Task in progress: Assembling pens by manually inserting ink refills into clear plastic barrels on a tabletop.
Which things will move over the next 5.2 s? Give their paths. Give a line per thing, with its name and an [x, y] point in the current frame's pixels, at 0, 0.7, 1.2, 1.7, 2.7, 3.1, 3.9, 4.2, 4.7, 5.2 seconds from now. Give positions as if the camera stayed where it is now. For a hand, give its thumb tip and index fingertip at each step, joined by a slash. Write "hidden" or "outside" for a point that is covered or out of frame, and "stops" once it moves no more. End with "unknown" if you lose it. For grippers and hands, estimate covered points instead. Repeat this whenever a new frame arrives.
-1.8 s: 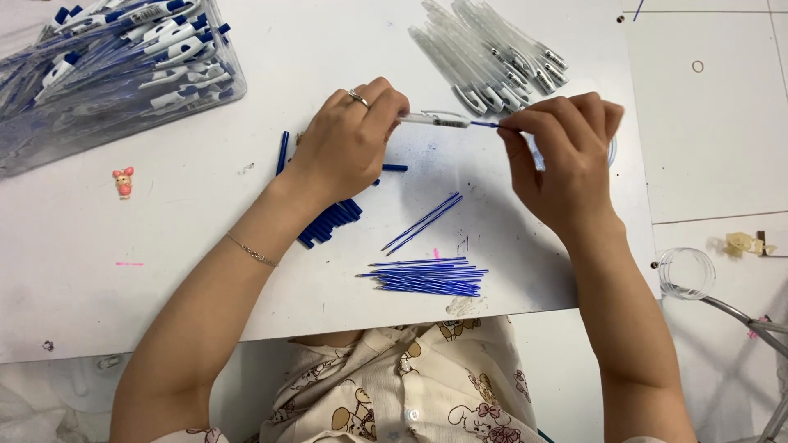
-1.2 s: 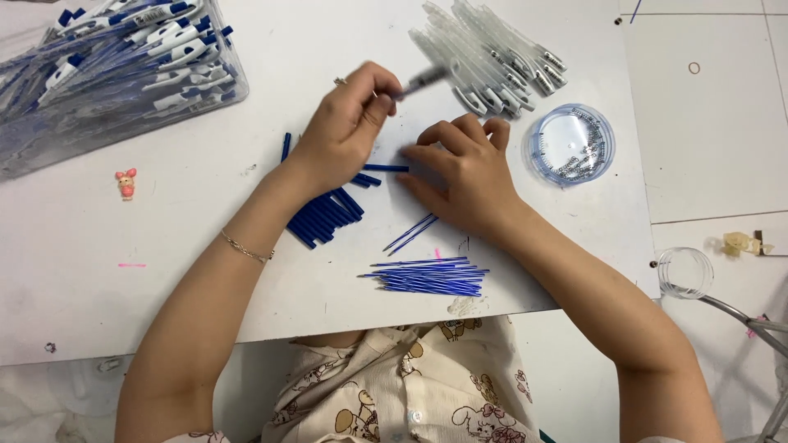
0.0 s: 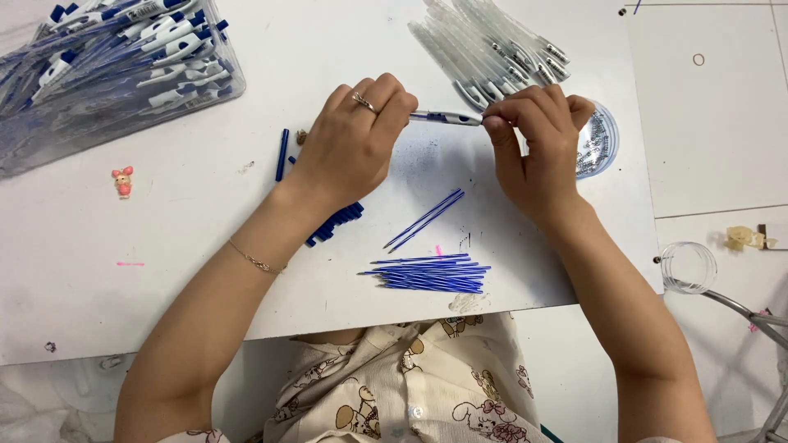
clear pen barrel with white clip: hidden [445, 68] [462, 88] [444, 121] [453, 146] [433, 115] [414, 110] [421, 121] [428, 132] [376, 160]
thin blue ink refill: [421, 219] [421, 219] [421, 219] [421, 219] [421, 219] [421, 219] [417, 226] [479, 120] [476, 125] hidden
left hand: [381, 108]/[403, 115] [82, 53]/[44, 11] [415, 86]/[452, 89] [406, 102]/[443, 101] [399, 146]/[429, 145] [402, 128]/[422, 118] [392, 125]/[406, 115] [395, 135]/[411, 126] [401, 143]/[423, 131] [361, 180]/[365, 161]
right hand: [490, 111]/[489, 124] [562, 151]/[551, 135] [569, 140]/[573, 143] [571, 111]/[577, 115] [488, 137]/[498, 144] [452, 189]/[455, 152] [450, 194]/[444, 200] [531, 99]/[524, 113] [525, 103]/[515, 117] [466, 146]/[487, 118]

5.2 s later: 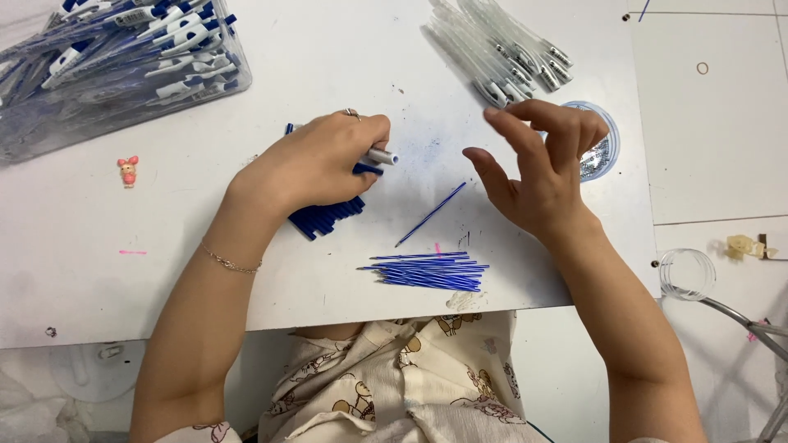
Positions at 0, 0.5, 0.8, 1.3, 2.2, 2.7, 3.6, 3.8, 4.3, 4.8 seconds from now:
clear pen barrel with white clip: [379, 156] [411, 164] [421, 168] [422, 126] [274, 20] hidden hidden hidden hidden hidden
clear pen barrel with white clip: hidden hidden hidden hidden [455, 67] [449, 115] [429, 139] [434, 141] [439, 139] [449, 136]
dark blue pen plunger: [368, 169] [402, 157] [426, 150] [472, 134] [308, 16] hidden hidden hidden hidden hidden
dark blue pen plunger: hidden hidden hidden hidden [347, 179] [347, 179] [391, 173] [410, 131] [411, 129] [417, 133]
small metal spring: hidden hidden hidden hidden hidden hidden hidden hidden [520, 131] [500, 133]
left hand: [364, 176]/[369, 157] [403, 171]/[408, 162] [420, 169]/[414, 171] [409, 140]/[412, 138] [250, 58]/outside [162, 34]/[168, 8] [376, 172]/[374, 175] [372, 139]/[399, 135] [391, 130]/[398, 135] [403, 135]/[403, 139]
right hand: [469, 144]/[490, 116] [432, 178]/[428, 166] [440, 167]/[435, 170] [509, 127]/[507, 130] [477, 127]/[483, 98] [479, 127]/[483, 118] [562, 148]/[551, 137] [577, 147]/[560, 148] [538, 133]/[529, 131] [508, 134]/[499, 125]

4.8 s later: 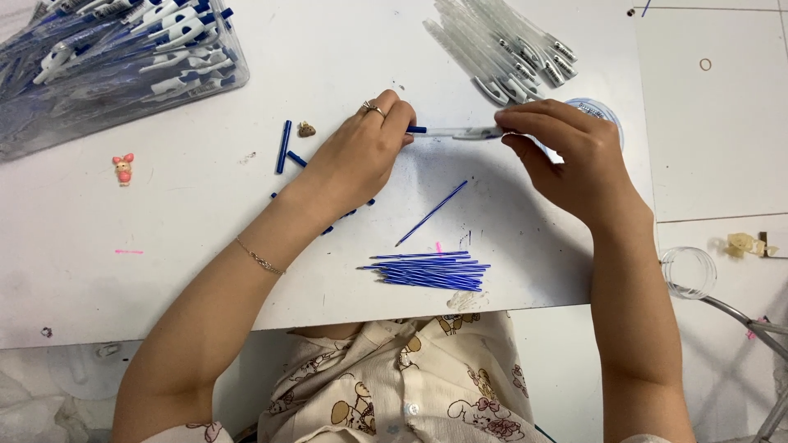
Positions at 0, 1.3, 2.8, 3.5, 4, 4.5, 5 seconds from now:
clear pen barrel with white clip: [449, 133] [455, 110] [469, 144] [467, 155] [467, 156] [467, 124] [482, 149]
thin blue ink refill: [432, 213] [432, 213] [504, 156] [603, 112] [573, 125] hidden hidden
dark blue pen plunger: [416, 129] [577, 74] hidden hidden hidden [588, 112] [572, 106]
left hand: [402, 132]/[403, 136] [397, 128]/[406, 134] [460, 177]/[455, 191] [452, 176]/[446, 199] [450, 170]/[432, 193] [438, 151]/[451, 160] [449, 171]/[459, 183]
right hand: [509, 131]/[500, 122] [626, 86]/[621, 85] [522, 137]/[510, 141] [704, 82]/[673, 96] [629, 99]/[603, 108] [589, 102]/[572, 74] [596, 96]/[607, 76]

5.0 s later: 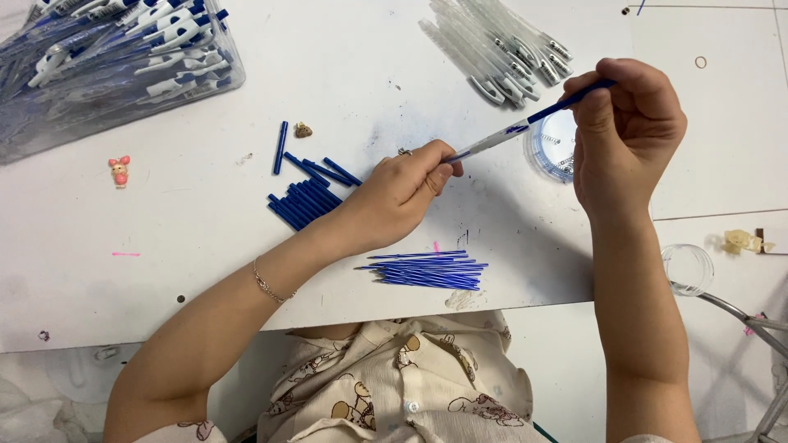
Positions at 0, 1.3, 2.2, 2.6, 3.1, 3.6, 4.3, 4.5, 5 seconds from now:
clear pen barrel with white clip: hidden hidden [417, 116] [420, 118] [433, 127] [449, 138] [365, 23] [384, 40] [395, 55]
dark blue pen plunger: [342, 171] [342, 171] [342, 171] [342, 171] [342, 171] [342, 171] [342, 171] [365, 167] [416, 197]
pile of clear pen barrels: [496, 49] [486, 47] [456, 78] [459, 72] stops
left hand: [447, 167]/[457, 179] [117, 46]/[117, 20] [306, 72]/[307, 49] [399, 137]/[431, 114] [391, 115]/[406, 123] [432, 138]/[423, 135] [344, 52]/[361, 49] [360, 67]/[374, 64] [369, 74]/[378, 72]
right hand: [593, 91]/[603, 71] [479, 104]/[495, 71] [491, 106]/[492, 54] [580, 131]/[569, 116] [579, 138]/[567, 134] [500, 124]/[492, 130] [383, 217]/[354, 184] [391, 194]/[382, 179] [446, 210]/[418, 196]

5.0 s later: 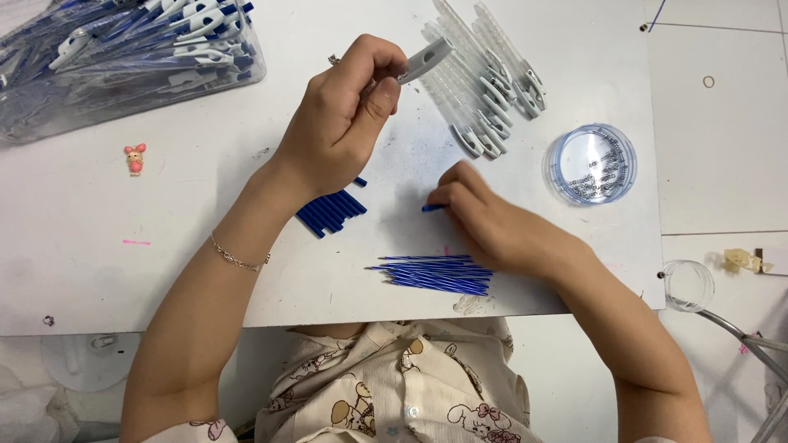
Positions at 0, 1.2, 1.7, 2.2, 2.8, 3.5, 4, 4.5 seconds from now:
clear pen barrel with white clip: [419, 64] [395, 91] [431, 131] [438, 155] [439, 147] [461, 173] hidden hidden
clear pen barrel with white clip: hidden hidden hidden hidden hidden [444, 109] [444, 109] [410, 128]
thin blue ink refill: hidden [419, 242] [513, 119] [508, 131] hidden hidden hidden hidden
dark blue pen plunger: [433, 207] hidden [554, 145] [553, 151] [551, 125] [501, 167] hidden hidden
left hand: [393, 82]/[402, 80] [395, 74]/[416, 96] [422, 128]/[439, 154] [434, 149]/[445, 177] [438, 140]/[451, 169] [446, 172]/[447, 197] unknown
right hand: [456, 219]/[429, 203] [430, 235]/[430, 230] [583, 117]/[529, 117] [584, 119]/[526, 125] [574, 121]/[567, 88] [499, 161]/[496, 155] [479, 148]/[484, 128] [454, 169]/[448, 154]

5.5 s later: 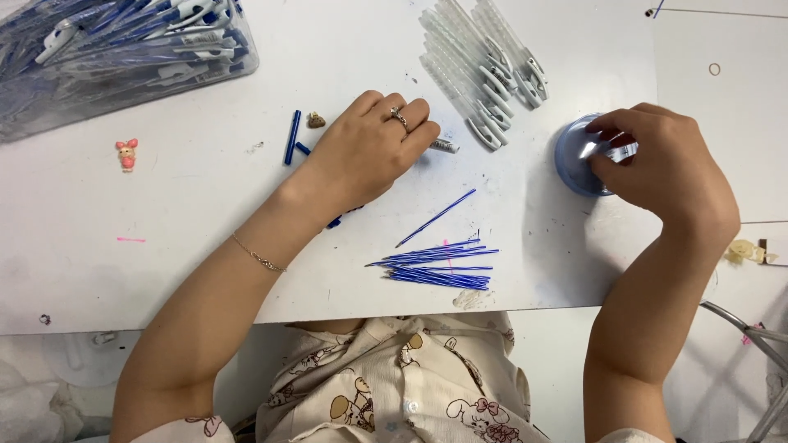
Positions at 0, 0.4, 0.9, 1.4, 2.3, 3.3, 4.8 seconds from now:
clear pen barrel with white clip: [440, 144] [440, 148] [445, 146] [458, 146] [429, 88] [460, 130] [416, 77]
thin blue ink refill: [436, 218] [436, 218] [436, 218] [436, 218] [425, 227] [496, 127] hidden
small metal spring: hidden hidden [592, 124] [505, 144] hidden hidden hidden
left hand: [384, 127]/[415, 134] [386, 130]/[416, 135] [398, 131]/[424, 133] [431, 135]/[436, 142] [408, 101]/[416, 84] [435, 127]/[441, 123] [380, 64]/[397, 65]
right hand: [605, 162]/[589, 137] [605, 152]/[585, 134] [616, 132]/[592, 116] [512, 135]/[525, 137] [446, 219]/[439, 212] [525, 117]/[511, 120] [500, 75]/[498, 80]

